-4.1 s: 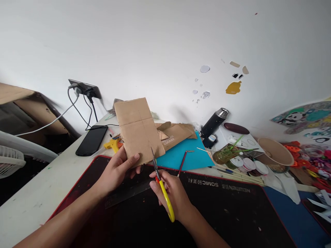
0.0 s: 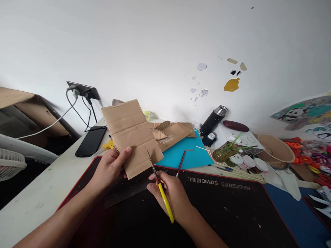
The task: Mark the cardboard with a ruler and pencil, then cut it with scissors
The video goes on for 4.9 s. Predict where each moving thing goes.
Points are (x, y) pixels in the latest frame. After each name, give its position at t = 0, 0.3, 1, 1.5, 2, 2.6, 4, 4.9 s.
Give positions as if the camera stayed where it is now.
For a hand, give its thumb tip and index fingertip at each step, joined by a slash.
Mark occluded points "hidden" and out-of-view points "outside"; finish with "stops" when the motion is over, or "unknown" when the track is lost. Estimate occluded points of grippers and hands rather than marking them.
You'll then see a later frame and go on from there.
creased rectangular brown cardboard sheet: (132, 137) (133, 138) (134, 140) (135, 139) (137, 133) (142, 137) (145, 141) (144, 143)
yellow-handled scissors: (160, 186) (162, 186) (161, 186) (161, 186) (164, 177) (166, 179) (168, 187) (167, 186)
left hand: (133, 147)/(131, 161) (135, 148)/(132, 163) (135, 148)/(133, 160) (136, 147)/(134, 160) (139, 140)/(135, 157) (144, 144)/(140, 155) (145, 141)/(143, 153) (145, 144)/(144, 153)
right hand: (146, 186)/(149, 181) (148, 183)/(152, 186) (152, 181)/(153, 187) (146, 187)/(150, 184) (150, 175)/(153, 178) (152, 173)/(156, 179) (151, 183)/(157, 187) (156, 181)/(161, 189)

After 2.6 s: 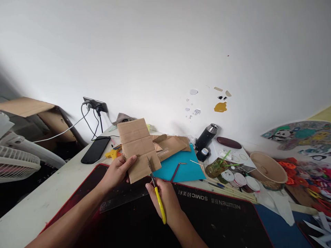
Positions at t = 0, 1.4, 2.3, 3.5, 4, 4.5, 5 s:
creased rectangular brown cardboard sheet: (139, 149) (141, 153) (140, 155) (141, 155) (144, 157) stops
yellow-handled scissors: (156, 189) (157, 197) (157, 197) (156, 199) (159, 200) stops
left hand: (139, 156)/(136, 166) (140, 153)/(138, 164) (140, 156)/(139, 163) (142, 156)/(137, 168) (143, 158)/(140, 167) stops
right hand: (145, 183)/(148, 189) (142, 192)/(148, 196) (147, 191)/(151, 199) (142, 196)/(145, 200) (144, 198)/(146, 199) (141, 199)/(145, 203) (146, 195)/(152, 204)

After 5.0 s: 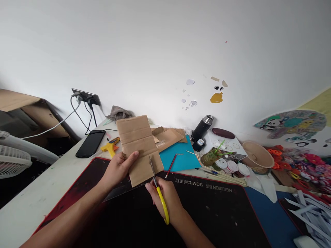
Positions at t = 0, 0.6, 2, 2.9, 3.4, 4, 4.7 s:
creased rectangular brown cardboard sheet: (140, 150) (140, 147) (141, 153) (142, 153) (143, 153) (145, 156) (145, 155)
yellow-handled scissors: (158, 189) (156, 188) (159, 194) (155, 195) (158, 195) stops
left hand: (141, 152)/(140, 160) (139, 144)/(140, 149) (142, 153)/(140, 164) (142, 150)/(142, 158) (145, 153)/(144, 155) (145, 154)/(145, 163) (145, 152)/(145, 156)
right hand: (145, 185)/(150, 192) (147, 182)/(149, 190) (145, 189)/(149, 194) (146, 188)/(149, 198) (145, 191)/(149, 198) (146, 191)/(149, 195) (149, 189)/(153, 200)

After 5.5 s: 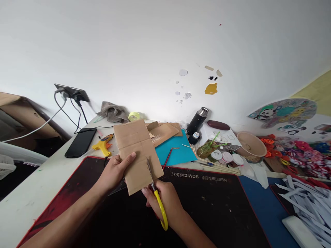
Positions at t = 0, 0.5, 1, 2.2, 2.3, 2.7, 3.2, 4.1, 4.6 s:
left hand: (138, 153)/(139, 161) (139, 155)/(138, 163) (138, 149)/(139, 154) (139, 154)/(138, 165) (139, 154)/(138, 165) (137, 147)/(139, 153) (138, 150)/(135, 161) (137, 154)/(138, 163) (139, 154)/(140, 163)
right hand: (142, 190)/(145, 196) (144, 189)/(147, 198) (144, 185)/(146, 194) (145, 188)/(147, 195) (146, 187)/(147, 195) (144, 184)/(148, 192) (137, 189)/(146, 194) (139, 194)/(146, 199) (139, 196)/(144, 202)

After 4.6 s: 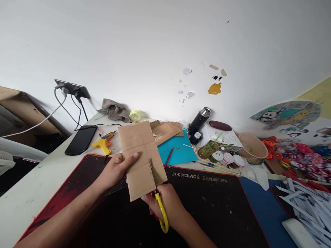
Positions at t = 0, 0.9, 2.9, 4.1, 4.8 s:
right hand: (140, 196)/(145, 201) (141, 198)/(147, 199) (141, 195)/(140, 187) (141, 187)/(141, 188) (137, 196)/(140, 189)

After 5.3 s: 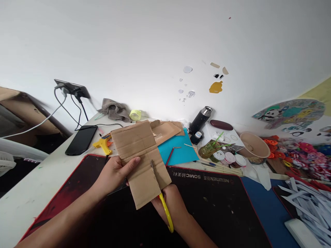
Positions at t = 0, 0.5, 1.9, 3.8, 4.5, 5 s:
yellow-handled scissors: (161, 196) (163, 197) hidden hidden hidden (155, 193)
left hand: (144, 158)/(139, 167) (144, 160)/(141, 169) (144, 153)/(142, 161) (145, 157)/(141, 166) (140, 152)/(142, 159) (140, 153)/(139, 154)

